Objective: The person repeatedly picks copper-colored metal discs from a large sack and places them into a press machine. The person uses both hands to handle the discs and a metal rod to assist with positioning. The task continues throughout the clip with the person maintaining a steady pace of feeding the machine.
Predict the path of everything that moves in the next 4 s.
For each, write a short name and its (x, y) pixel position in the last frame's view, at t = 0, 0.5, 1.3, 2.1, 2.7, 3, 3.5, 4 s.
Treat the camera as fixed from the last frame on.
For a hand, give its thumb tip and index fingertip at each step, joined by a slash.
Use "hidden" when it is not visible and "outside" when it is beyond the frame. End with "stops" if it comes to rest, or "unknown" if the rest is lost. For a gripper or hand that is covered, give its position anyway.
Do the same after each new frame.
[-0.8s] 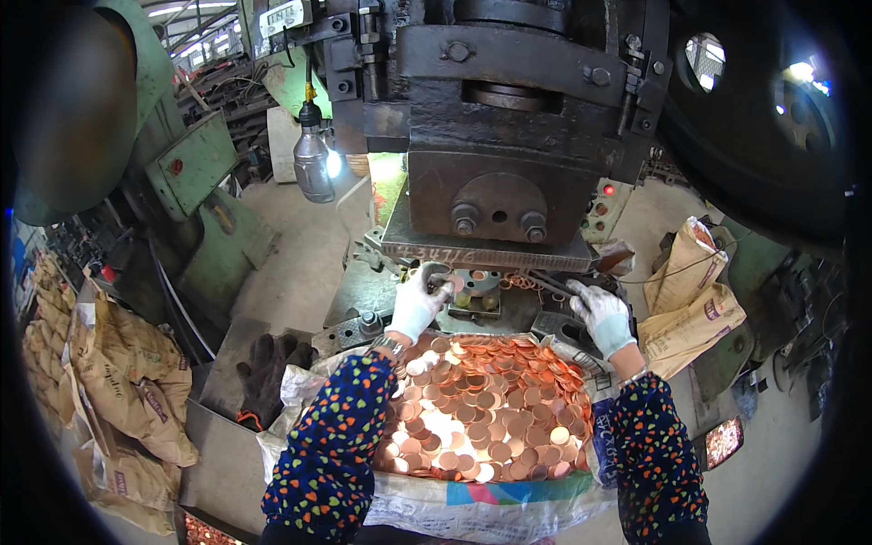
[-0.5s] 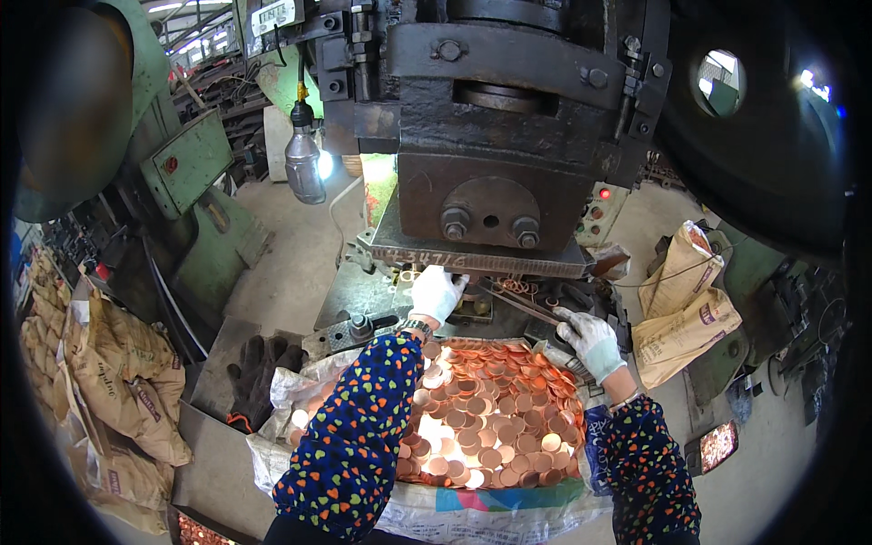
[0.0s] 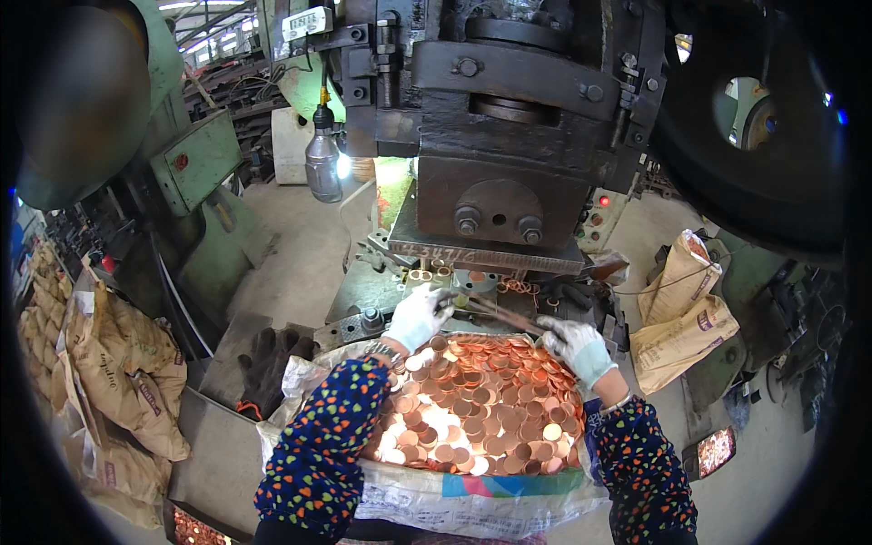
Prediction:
metal tongs: (507, 317) (497, 366) (498, 366) (528, 290) (538, 299) (526, 303) (496, 326) (494, 376)
copper ring: hidden hidden hidden (477, 275) (503, 285) hidden hidden hidden
left hand: (450, 309)/(452, 296) (440, 357)/(442, 335) (446, 353)/(444, 331) (433, 336)/(434, 326) (464, 274)/(446, 268) (476, 275)/(463, 274) (440, 318)/(441, 306) (432, 377)/(426, 353)
right hand: (547, 335)/(541, 321) (537, 390)/(534, 378) (536, 390)/(534, 378) (561, 309)/(559, 293) (564, 317)/(562, 301) (559, 324)/(556, 309) (542, 351)/(538, 335) (529, 398)/(527, 383)

